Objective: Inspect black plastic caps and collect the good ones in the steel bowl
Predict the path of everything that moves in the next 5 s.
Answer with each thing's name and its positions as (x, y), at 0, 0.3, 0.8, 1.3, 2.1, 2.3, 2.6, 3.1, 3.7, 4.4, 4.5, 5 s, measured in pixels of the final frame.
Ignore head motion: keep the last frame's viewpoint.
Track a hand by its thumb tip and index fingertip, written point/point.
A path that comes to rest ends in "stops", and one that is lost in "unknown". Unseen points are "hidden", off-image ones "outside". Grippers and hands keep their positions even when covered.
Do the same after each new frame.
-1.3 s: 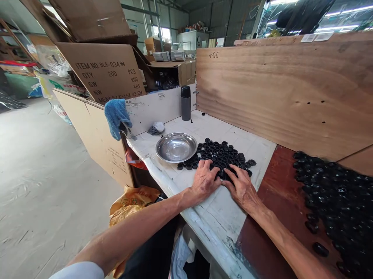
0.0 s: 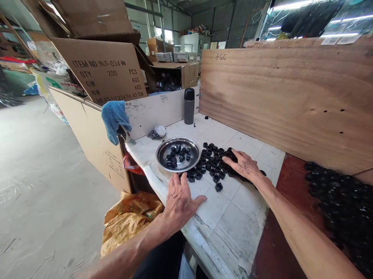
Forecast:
bunch of black plastic caps: (217, 162) (218, 166) (220, 164) (192, 151) (210, 160) (213, 159) (214, 155) (176, 145) (202, 160) (201, 153) (194, 148) (171, 146)
left hand: (203, 195)/(187, 174) (226, 195)/(210, 164) (220, 182)/(221, 165) (188, 150)/(193, 145) (211, 175)/(203, 156) (211, 171)/(210, 159) (210, 161)/(211, 149) (176, 149)/(176, 145) (208, 174)/(194, 158) (205, 165)/(203, 155) (197, 157)/(195, 148) (174, 165)/(163, 160)
right hand: (223, 157)/(230, 150) (216, 167)/(222, 158) (219, 164)/(215, 159) (191, 145)/(186, 145) (206, 154)/(208, 153) (209, 155)/(210, 154) (211, 143)/(210, 148) (194, 134)/(193, 138) (198, 151)/(198, 155) (199, 141)/(201, 145) (192, 135)/(194, 142) (192, 161)/(197, 145)

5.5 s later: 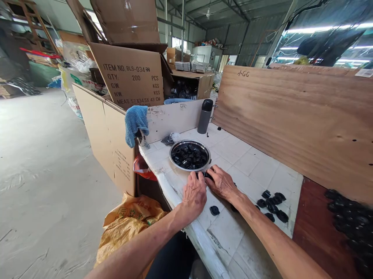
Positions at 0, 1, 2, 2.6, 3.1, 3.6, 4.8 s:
steel bowl: (190, 155) (190, 155) (190, 155) (190, 155) (190, 156) (200, 165) (214, 182)
bunch of black plastic caps: (205, 176) (192, 156) (192, 156) (193, 155) (192, 155) (202, 165) (214, 182)
left hand: (200, 186)/(202, 177) (232, 242)/(224, 186) (227, 189)/(226, 189) (186, 157)/(189, 152) (180, 161)/(182, 150) (188, 173)/(192, 162) (195, 181)/(191, 171)
right hand: (206, 177)/(207, 176) (258, 215)/(255, 190) (246, 197)/(243, 193) (199, 146)/(197, 147) (201, 171)/(207, 161) (225, 203)/(225, 193) (223, 208)/(226, 207)

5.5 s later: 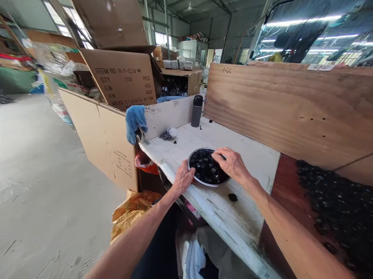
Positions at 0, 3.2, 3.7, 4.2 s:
steel bowl: (209, 167) hidden hidden outside

